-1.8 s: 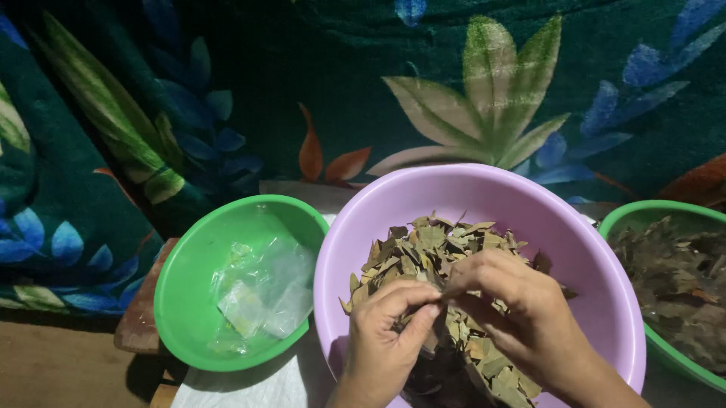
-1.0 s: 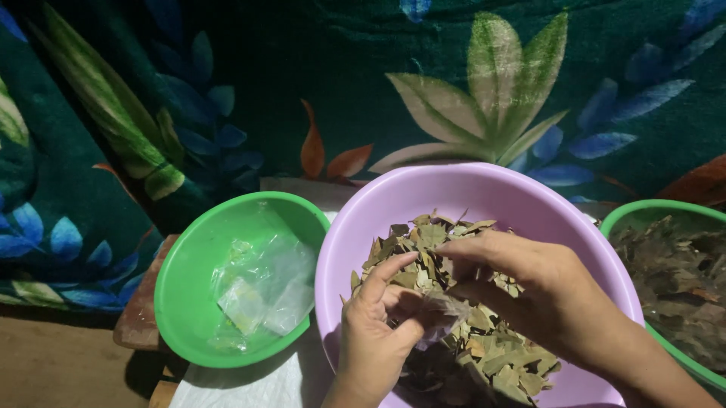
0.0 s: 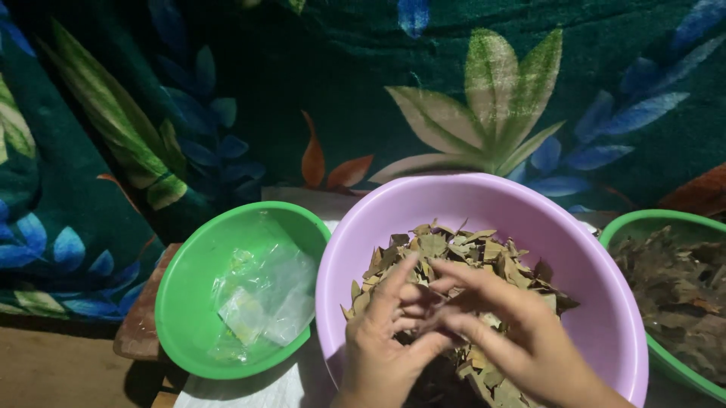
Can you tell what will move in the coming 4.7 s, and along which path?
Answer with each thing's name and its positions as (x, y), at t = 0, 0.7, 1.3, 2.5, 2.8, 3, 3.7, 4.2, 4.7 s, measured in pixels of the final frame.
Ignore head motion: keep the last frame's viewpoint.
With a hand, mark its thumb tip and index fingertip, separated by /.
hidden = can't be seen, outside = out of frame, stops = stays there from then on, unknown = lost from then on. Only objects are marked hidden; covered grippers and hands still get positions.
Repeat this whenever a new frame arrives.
small clear plastic bag of bay leaves: (436, 320) (425, 325) (419, 328) (564, 270) (702, 238) (674, 237) hidden hidden hidden
dried bay leaf: hidden hidden hidden hidden hidden hidden hidden (431, 236) (462, 253)
left hand: (459, 335)/(415, 258) (422, 328)/(409, 268) (426, 326)/(399, 265) (432, 351)/(403, 278) (411, 343)/(395, 296) (409, 344)/(396, 299) (389, 335)/(376, 295) (395, 320)/(383, 282) (294, 267)/(289, 250)
right hand: (451, 320)/(433, 264) (439, 306)/(417, 255) (438, 312)/(412, 273) (621, 317)/(574, 272) (703, 222)/(696, 213) (676, 218)/(669, 209) (675, 241)/(646, 214) (444, 236)/(441, 236) (468, 264)/(484, 273)

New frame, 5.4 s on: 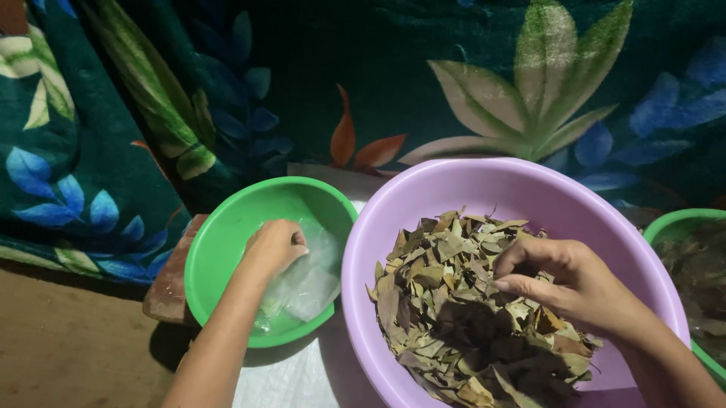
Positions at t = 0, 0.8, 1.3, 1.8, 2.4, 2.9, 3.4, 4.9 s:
small clear plastic bag: hidden (290, 233) (376, 223) (467, 238) (469, 242) (475, 250) (483, 253) (472, 241)
dried bay leaf: (503, 283) (485, 280) (482, 264) (482, 257) (517, 214) (518, 223) (513, 252) (495, 237)
left hand: (310, 253)/(302, 248) (290, 225)/(291, 229) (387, 224)/(395, 211) (458, 233)/(458, 225) (457, 245)/(457, 248) (460, 250)/(468, 250) (456, 250)/(469, 249) (444, 242)/(446, 238)
right hand: (497, 286)/(501, 290) (495, 289)/(482, 285) (479, 278)/(466, 214) (475, 268)/(473, 261) (527, 220)/(528, 212) (533, 226)/(538, 215) (538, 254)/(530, 243) (494, 235)/(505, 237)

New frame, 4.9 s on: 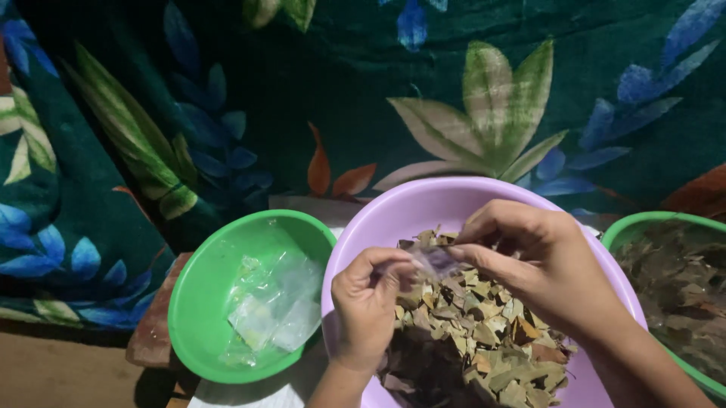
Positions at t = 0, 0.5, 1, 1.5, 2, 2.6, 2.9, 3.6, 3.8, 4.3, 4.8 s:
small clear plastic bag: (433, 262) (421, 269) (401, 269) (411, 300) (424, 307) (427, 301) (443, 318) (432, 316) (426, 314) (424, 320) (414, 321)
dried bay leaf: (451, 256) (428, 266) (404, 270) hidden hidden hidden hidden hidden hidden hidden hidden
small bunch of dried bay leaves: hidden hidden (433, 259) (446, 308) (444, 292) (469, 265) (480, 290) (437, 305) (435, 299) (435, 308) (427, 312)
left hand: (410, 264)/(411, 260) (419, 268)/(413, 258) (384, 277)/(372, 266) (436, 304)/(417, 276) (437, 305)/(435, 297) (420, 300)/(405, 264) (437, 314)/(427, 269) (444, 327)/(417, 259) (439, 321)/(408, 259) (431, 314)/(402, 267) (434, 316)/(382, 261)
right hand: (450, 254)/(460, 256) (439, 263)/(431, 242) (427, 267)/(425, 258) (456, 314)/(457, 307) (458, 295)/(454, 276) (481, 265)/(465, 240) (484, 281)/(462, 238) (445, 299)/(452, 298) (446, 299)/(459, 294) (453, 298)/(448, 306) (451, 304)/(448, 312)

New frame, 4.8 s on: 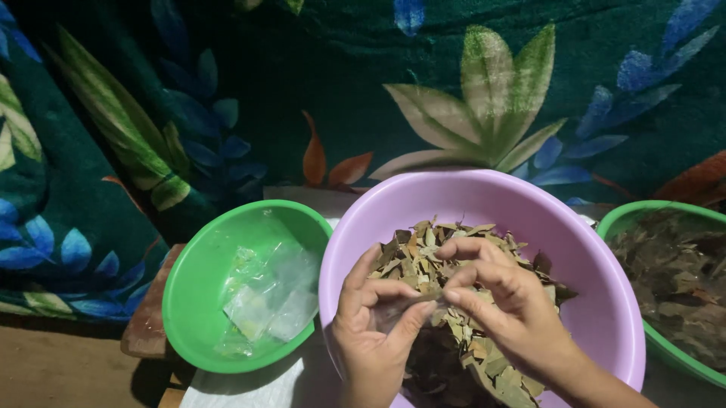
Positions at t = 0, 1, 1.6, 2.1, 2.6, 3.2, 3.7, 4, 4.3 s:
small clear plastic bag: (411, 309) (417, 308) (418, 322) (428, 317) (423, 321) (424, 321) (429, 328) (425, 328) (425, 320)
small bunch of dried bay leaves: (424, 300) (426, 299) (445, 304) (439, 307) (433, 316) (434, 321) (432, 326) (427, 326) hidden
left hand: (431, 304)/(379, 250) (433, 328)/(369, 242) (442, 335)/(384, 245) (429, 325)/(400, 265) (438, 338)/(404, 261) (445, 337)/(402, 259) (455, 344)/(406, 257) (452, 346)/(430, 285) (414, 322)/(419, 325)
right hand: (448, 292)/(445, 301) (460, 294)/(453, 295) (450, 316)/(432, 263) (458, 306)/(465, 307) (458, 313)/(462, 317) (444, 321)/(465, 325) (451, 316)/(457, 321) (440, 322)/(454, 319) (427, 307)/(418, 304)

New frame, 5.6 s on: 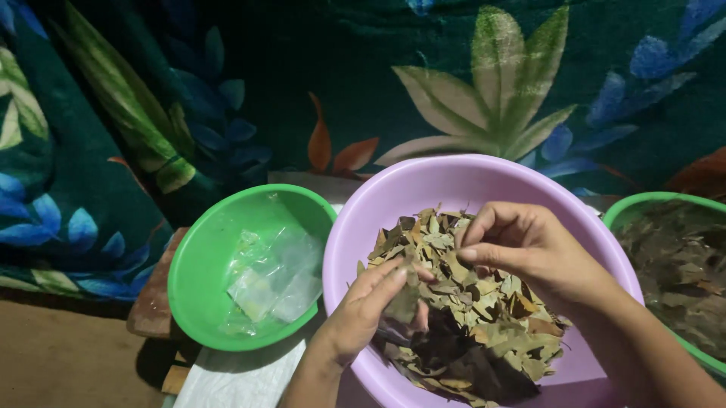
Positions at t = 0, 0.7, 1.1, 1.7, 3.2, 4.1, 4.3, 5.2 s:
small clear plastic bag: (400, 306) (403, 307) (398, 313) (397, 312) (579, 255) hidden hidden hidden
left hand: (405, 272)/(432, 280) (397, 272)/(443, 281) (391, 274)/(443, 285) (386, 274)/(390, 298) (449, 339)/(430, 285) (426, 323)/(415, 295) (385, 308)/(375, 275) (392, 278)/(391, 258)
right hand: (459, 256)/(468, 251) (418, 289)/(417, 284) (403, 293)/(401, 285) (404, 312)/(388, 301) (641, 295)/(594, 251) (635, 239)/(625, 232) (679, 228)/(644, 205) (429, 261)/(430, 267)

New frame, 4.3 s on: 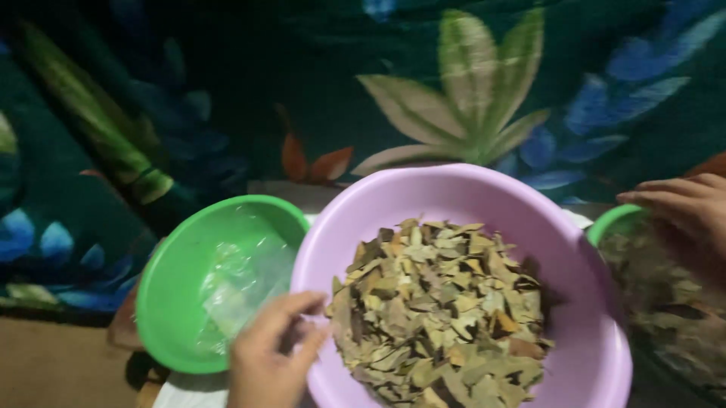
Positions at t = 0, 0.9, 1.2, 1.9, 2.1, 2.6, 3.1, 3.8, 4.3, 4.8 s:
few dried bay leaves: hidden (356, 286) (396, 331) (401, 310) (397, 305) (485, 353) (473, 353) (468, 371) (462, 354) (408, 258)
small clear plastic bag: hidden hidden hidden hidden hidden hidden (228, 251) (250, 246) (248, 228) (385, 275)
left hand: (333, 329)/(323, 294) (335, 300)/(336, 278) (395, 325)/(401, 323) (398, 325)/(394, 307) (390, 318)/(386, 295) (271, 267)/(244, 270) (214, 246)/(225, 256) (247, 255)/(245, 253) (251, 225)/(252, 221) (386, 286)/(373, 277)
right hand: (638, 234)/(603, 212) (378, 278)/(379, 284) (402, 335)/(403, 335) (415, 312)/(418, 298) (415, 315)/(405, 308) (500, 379)/(482, 367) (486, 379)/(472, 368) (480, 383)/(471, 377) (484, 367)/(465, 357) (418, 262)/(415, 250)

